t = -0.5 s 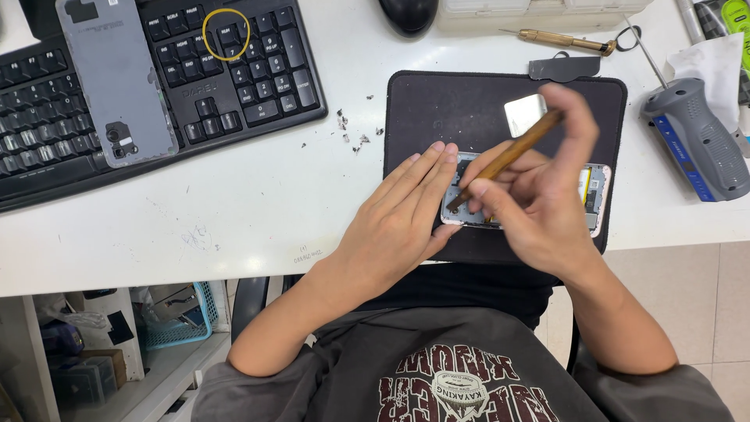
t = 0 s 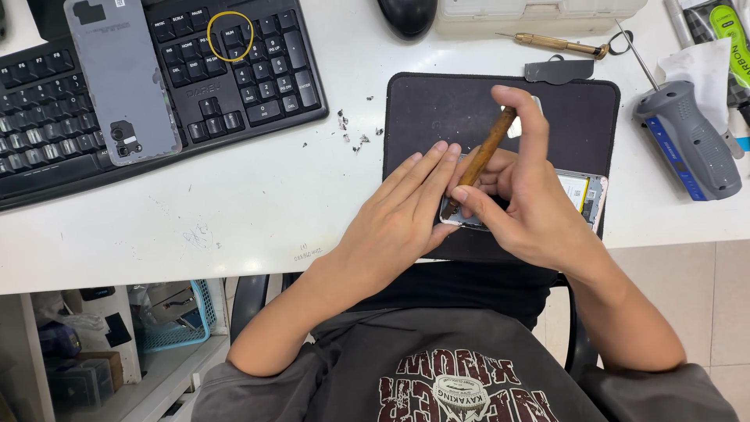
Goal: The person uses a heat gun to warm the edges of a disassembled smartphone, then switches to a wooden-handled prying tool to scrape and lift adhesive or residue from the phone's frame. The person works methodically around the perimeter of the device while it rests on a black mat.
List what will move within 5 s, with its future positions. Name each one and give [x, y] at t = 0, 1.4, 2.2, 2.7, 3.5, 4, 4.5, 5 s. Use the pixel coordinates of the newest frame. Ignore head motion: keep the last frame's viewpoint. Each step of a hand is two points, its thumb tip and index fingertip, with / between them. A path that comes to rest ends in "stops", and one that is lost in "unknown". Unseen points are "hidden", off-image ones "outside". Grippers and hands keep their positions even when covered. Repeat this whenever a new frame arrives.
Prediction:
wooden-handled prying tool: [480, 161] [471, 161] [556, 158] stops
left hand: [452, 227]/[451, 156] [450, 227]/[452, 158] [439, 231]/[447, 218] [455, 226]/[449, 218] [463, 225]/[455, 220] [414, 195]/[409, 190] [368, 151]/[357, 151] [352, 139]/[356, 120]
right hand: [461, 187]/[500, 92] [457, 190]/[482, 95] [524, 177]/[624, 94] [521, 174]/[621, 100] [525, 173]/[629, 95] stops

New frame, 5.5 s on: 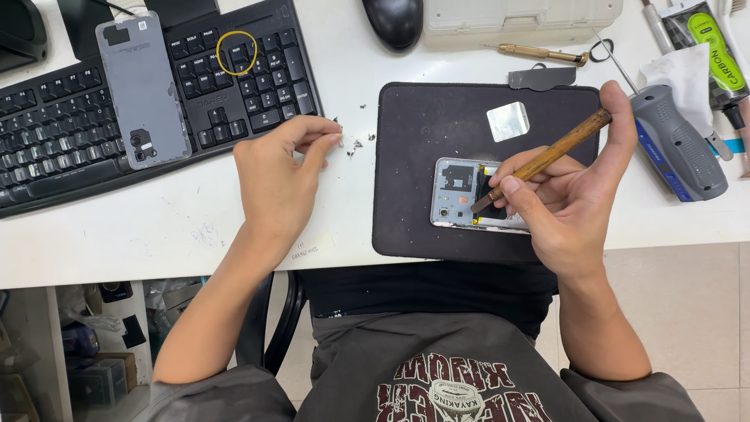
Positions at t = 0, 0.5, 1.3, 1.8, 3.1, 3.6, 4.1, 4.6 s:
wooden-handled prying tool: [543, 161] [546, 162] [584, 170] [628, 156] [606, 184] [601, 176] [602, 169] [598, 175]
opened smartphone: [510, 197] [510, 197] [515, 202] [435, 170] [458, 200] stops
left hand: [334, 134]/[336, 126] [393, 159]/[395, 145] [465, 241]/[485, 166] [487, 217]/[433, 149] [490, 240]/[467, 164] stops
right hand: [510, 173]/[606, 99] [517, 180]/[613, 103] [548, 182]/[677, 107] [588, 175]/[723, 105] [570, 163]/[645, 180] [565, 157]/[637, 170] [567, 153]/[634, 161] [567, 156]/[634, 169]

